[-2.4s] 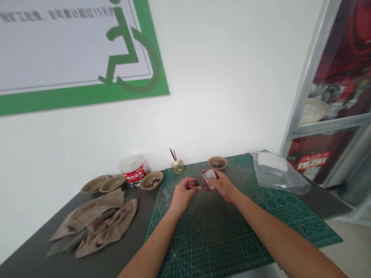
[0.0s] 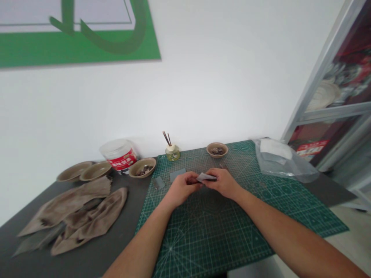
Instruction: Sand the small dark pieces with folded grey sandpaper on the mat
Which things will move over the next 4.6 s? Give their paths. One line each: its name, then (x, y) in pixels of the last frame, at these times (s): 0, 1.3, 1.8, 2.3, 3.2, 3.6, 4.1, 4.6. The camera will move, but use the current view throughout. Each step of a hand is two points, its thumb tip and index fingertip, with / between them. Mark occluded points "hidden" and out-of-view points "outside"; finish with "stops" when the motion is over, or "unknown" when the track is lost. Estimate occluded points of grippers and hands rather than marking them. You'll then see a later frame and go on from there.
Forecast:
small dark piece: (197, 181) (196, 181) (197, 177) (193, 175) (195, 174) (196, 175) (194, 170) (196, 175)
left hand: (202, 186)/(202, 182) (202, 187)/(201, 183) (200, 182)/(199, 180) (197, 178)/(197, 177) (198, 177)/(197, 175) (199, 177)/(198, 175) (199, 175)/(197, 169) (198, 178)/(198, 178)
right hand: (204, 182)/(202, 180) (204, 182)/(203, 179) (204, 179)/(199, 174) (204, 181)/(195, 171) (207, 181)/(197, 168) (206, 182)/(197, 168) (208, 171)/(205, 164) (205, 181)/(195, 170)

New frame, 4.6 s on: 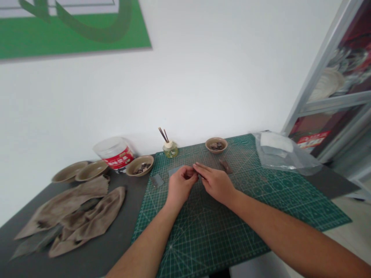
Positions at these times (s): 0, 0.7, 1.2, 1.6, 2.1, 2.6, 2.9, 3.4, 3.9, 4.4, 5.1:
folded grey sandpaper: (201, 175) hidden hidden hidden (200, 172) (200, 174) (200, 175) (201, 170) (202, 171) (204, 169) (201, 187)
left hand: (197, 175)/(197, 175) (196, 175)/(196, 176) (197, 173)/(197, 174) (197, 173)/(197, 173) (197, 172)/(193, 173) (197, 174)/(195, 175) (198, 174)/(195, 175) (197, 173)/(193, 172) (198, 174)/(195, 177) (196, 173)/(192, 173) (196, 173)/(196, 167)
right hand: (204, 178)/(193, 166) (206, 178)/(193, 168) (205, 177)/(193, 169) (205, 177)/(193, 168) (205, 175)/(195, 165) (205, 177)/(193, 169) (206, 177)/(193, 168) (206, 171)/(198, 163) (204, 175)/(195, 166) (207, 171)/(199, 164) (202, 171)/(200, 169)

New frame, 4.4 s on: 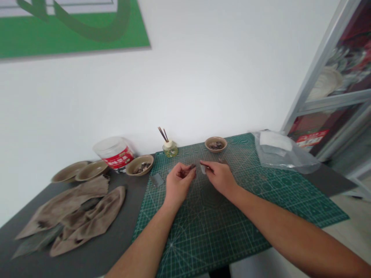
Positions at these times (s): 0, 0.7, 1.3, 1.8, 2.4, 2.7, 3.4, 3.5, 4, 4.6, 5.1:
folded grey sandpaper: (203, 168) (201, 186) stops
small dark piece: (192, 166) (197, 167) (205, 179) (207, 182) (209, 183) (208, 183) (213, 181) (209, 181) (212, 178) (209, 181) (209, 183)
left hand: (196, 172)/(192, 172) (196, 172)/(196, 166) (202, 190)/(203, 181) (205, 193)/(203, 180) stops
right hand: (207, 170)/(199, 163) (202, 170)/(200, 168) (208, 182)/(205, 179) (209, 188)/(208, 187) (210, 187)/(212, 187) (209, 186)/(210, 187) stops

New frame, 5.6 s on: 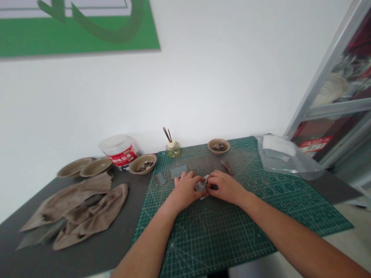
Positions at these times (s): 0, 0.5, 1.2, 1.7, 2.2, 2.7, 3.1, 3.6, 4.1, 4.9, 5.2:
folded grey sandpaper: (202, 186) (202, 186) (202, 186) (203, 183) (207, 182) (207, 182) (209, 185) (208, 188) (208, 189) (208, 185) (208, 181)
small dark piece: (210, 186) (215, 182) (205, 176) (189, 172) (188, 171) (184, 169) stops
left hand: (207, 194)/(206, 181) (207, 194)/(205, 180) (202, 182)/(204, 179) (192, 176)/(193, 174) (192, 174)/(193, 173) (188, 171)/(189, 170) (184, 169)/(184, 169) (185, 170)/(185, 169) stops
right hand: (209, 186)/(211, 187) (210, 186)/(212, 186) (205, 182)/(207, 172) (202, 187)/(203, 165) (208, 189)/(201, 179) (203, 182)/(204, 167) (205, 181)/(204, 167) (204, 182)/(203, 168) (204, 181)/(204, 169) (205, 178)/(205, 167) (205, 179)/(205, 176)

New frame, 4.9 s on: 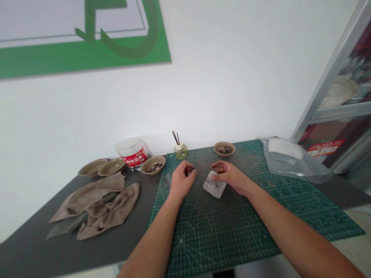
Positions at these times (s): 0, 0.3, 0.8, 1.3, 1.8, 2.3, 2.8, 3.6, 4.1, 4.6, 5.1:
folded grey sandpaper: (214, 185) (215, 181) (210, 183) (213, 170) (214, 167) (213, 171) (212, 174) (212, 177) (211, 177) (212, 172) (213, 171)
small dark piece: (189, 170) (189, 170) (189, 170) (196, 170) (201, 172) (202, 176) (201, 178) (202, 179) (201, 179) (201, 174) (201, 173)
left hand: (194, 172)/(194, 172) (193, 172)/(194, 171) (194, 172)/(194, 172) (199, 172)/(199, 171) (205, 178)/(201, 174) (207, 181)/(205, 175) (207, 183)/(208, 177) (208, 184)/(208, 179) (208, 184)/(207, 181) (206, 178)/(203, 175) (205, 178)/(203, 176)
right hand: (212, 179)/(211, 169) (211, 179)/(212, 177) (210, 189)/(215, 187) (212, 171)/(211, 167) (212, 173)/(211, 167) (211, 177)/(208, 173) (210, 181)/(207, 178) (210, 182)/(208, 180) (210, 183)/(207, 181) (210, 177)/(208, 174) (209, 178)/(208, 176)

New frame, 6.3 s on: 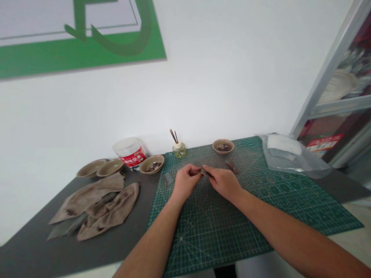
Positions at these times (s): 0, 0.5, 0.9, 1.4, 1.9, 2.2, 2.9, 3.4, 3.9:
folded grey sandpaper: (206, 173) (208, 171) (210, 169) (210, 169) (212, 168) (211, 168) (204, 174) (203, 187) (206, 190)
small dark piece: (198, 171) (200, 170) (200, 170) (201, 171) (202, 169) (202, 171) (197, 172) (191, 164) (202, 169)
left hand: (202, 174)/(200, 173) (203, 174)/(200, 173) (204, 174)/(201, 173) (205, 175)/(201, 174) (205, 174)/(202, 169) (205, 176)/(205, 170) (202, 176)/(200, 176) (194, 167)/(192, 162) (204, 174)/(200, 168)
right hand: (210, 177)/(202, 167) (210, 175)/(204, 166) (209, 174)/(205, 168) (209, 173)/(206, 168) (211, 169)/(208, 167) (211, 168)/(208, 164) (208, 178)/(200, 168) (205, 187)/(205, 184) (208, 173)/(204, 169)

